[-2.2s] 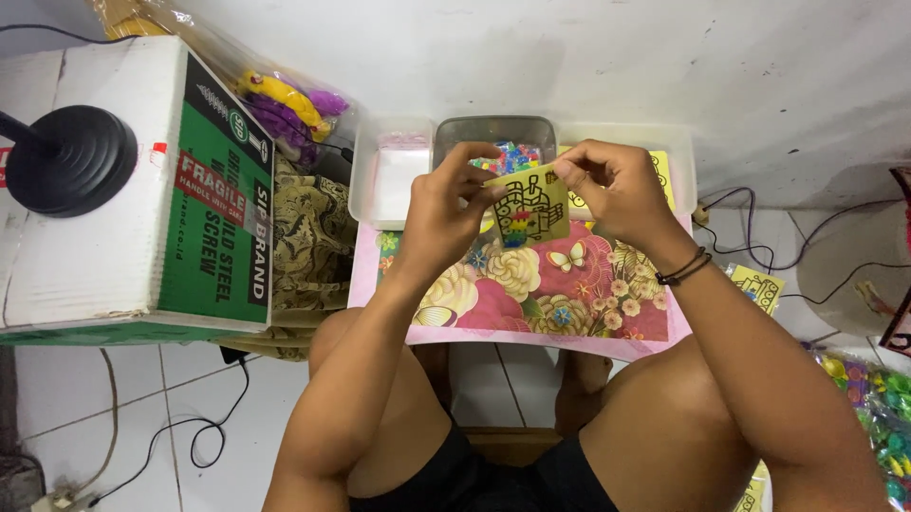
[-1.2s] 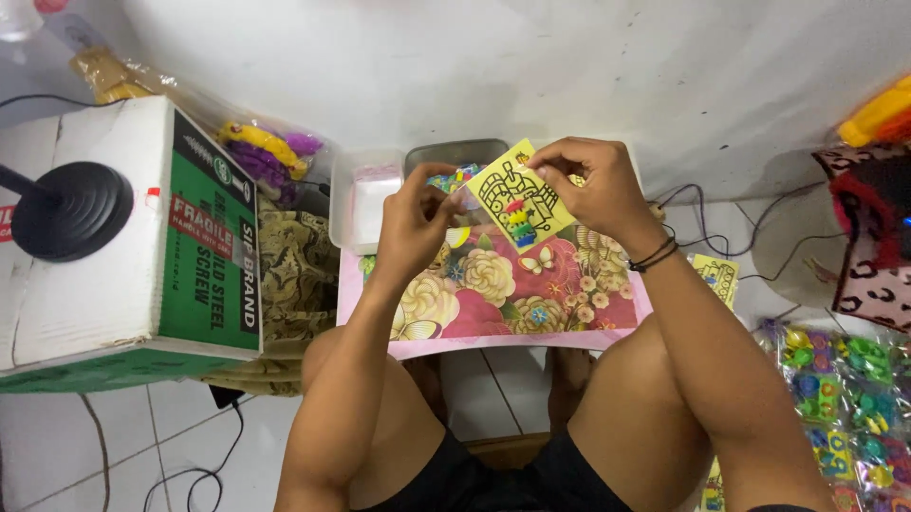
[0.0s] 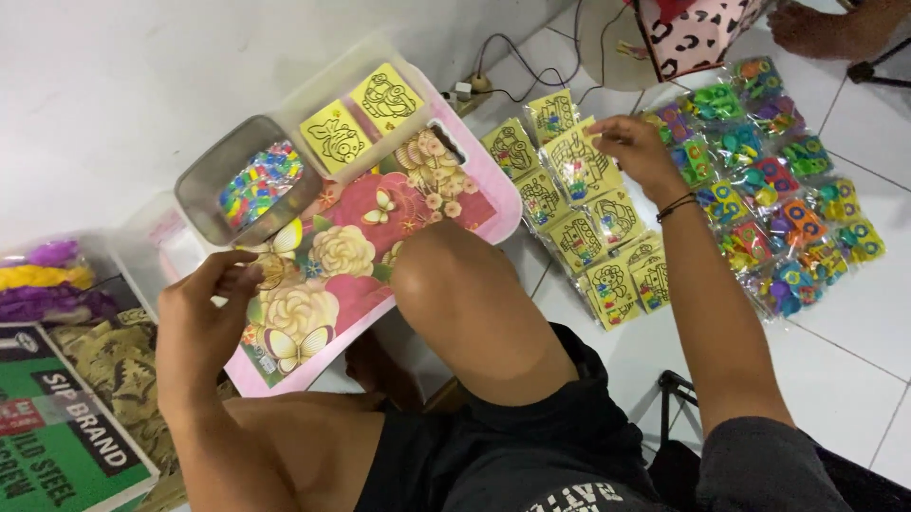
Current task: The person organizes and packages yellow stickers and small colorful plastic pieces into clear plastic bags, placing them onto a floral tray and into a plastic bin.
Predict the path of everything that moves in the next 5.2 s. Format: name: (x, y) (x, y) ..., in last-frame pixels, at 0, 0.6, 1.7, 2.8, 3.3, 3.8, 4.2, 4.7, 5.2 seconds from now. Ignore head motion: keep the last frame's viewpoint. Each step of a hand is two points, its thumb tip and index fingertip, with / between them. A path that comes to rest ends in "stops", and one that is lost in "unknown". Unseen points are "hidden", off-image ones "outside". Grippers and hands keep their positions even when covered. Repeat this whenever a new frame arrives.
bagged yellow picture card with colorful pieces: (581, 162) (609, 219) hidden hidden hidden hidden hidden hidden hidden
clear plastic bag: hidden hidden hidden hidden (186, 252) (75, 221) (162, 212) (134, 233) (197, 256)
left hand: (255, 275)/(251, 258) (254, 278)/(244, 262) (195, 278)/(191, 257) (242, 304)/(242, 308) (250, 294)/(250, 300) (228, 293)/(236, 288) (154, 270)/(191, 272) (142, 244)/(171, 257) (219, 285)/(221, 284)
right hand: (597, 146)/(590, 134) (625, 216)/(620, 195) (405, 94)/(389, 78) (216, 242)/(216, 246) (203, 238)/(201, 242) (135, 211)/(132, 207) (216, 209)/(207, 204) (226, 267)/(222, 258) (228, 259)/(158, 185)

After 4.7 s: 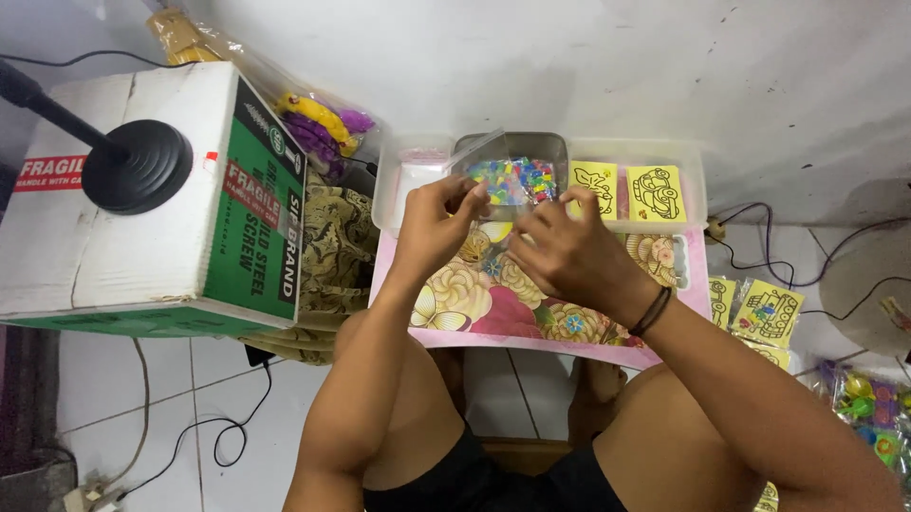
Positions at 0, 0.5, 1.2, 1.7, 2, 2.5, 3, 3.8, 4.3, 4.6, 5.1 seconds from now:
clear plastic bag: (488, 178) (518, 226) (537, 204) (530, 205) (522, 201) (527, 200) (523, 201) (520, 202) (525, 202) (524, 205) (521, 219)
yellow fish picture card with white back: (592, 189) (592, 189) (592, 189) (592, 189) (592, 189) (593, 190) (591, 179) (646, 131) (625, 145) (619, 150) (586, 182)
left hand: (489, 189)/(486, 207) (512, 255)/(510, 254) (505, 231)/(499, 231) (513, 228)/(500, 226) (509, 210)/(488, 211) (507, 211)/(492, 208) (505, 211)/(488, 211) (505, 210)/(487, 212) (507, 215)/(493, 217) (508, 216)/(496, 217) (507, 218)/(504, 219)
right hand: (516, 244)/(519, 236) (540, 246)/(538, 164) (547, 223)/(588, 155) (547, 209)/(555, 214) (615, 152)/(609, 152) (594, 213)/(595, 211) (604, 201)/(601, 193) (672, 138)/(695, 126) (653, 161)/(692, 135) (648, 164)/(679, 142) (618, 183)/(640, 158)

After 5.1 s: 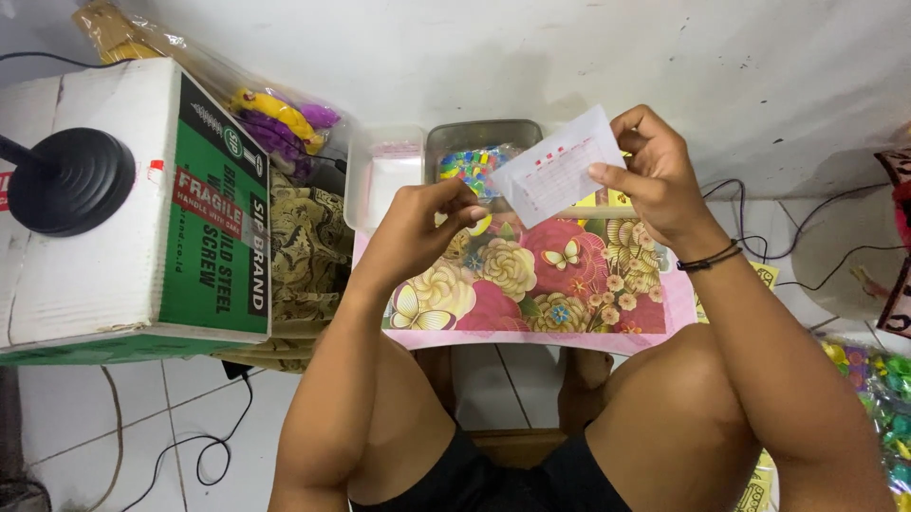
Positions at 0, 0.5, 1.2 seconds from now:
clear plastic bag: (494, 212) (489, 230) (485, 250)
yellow fish picture card with white back: (558, 168) (556, 181) (551, 203)
left hand: (478, 212)/(476, 213) (480, 218)/(487, 207) (471, 200)/(502, 218)
right hand: (591, 168)/(612, 140) (591, 180)/(593, 157) (572, 204)/(567, 162)

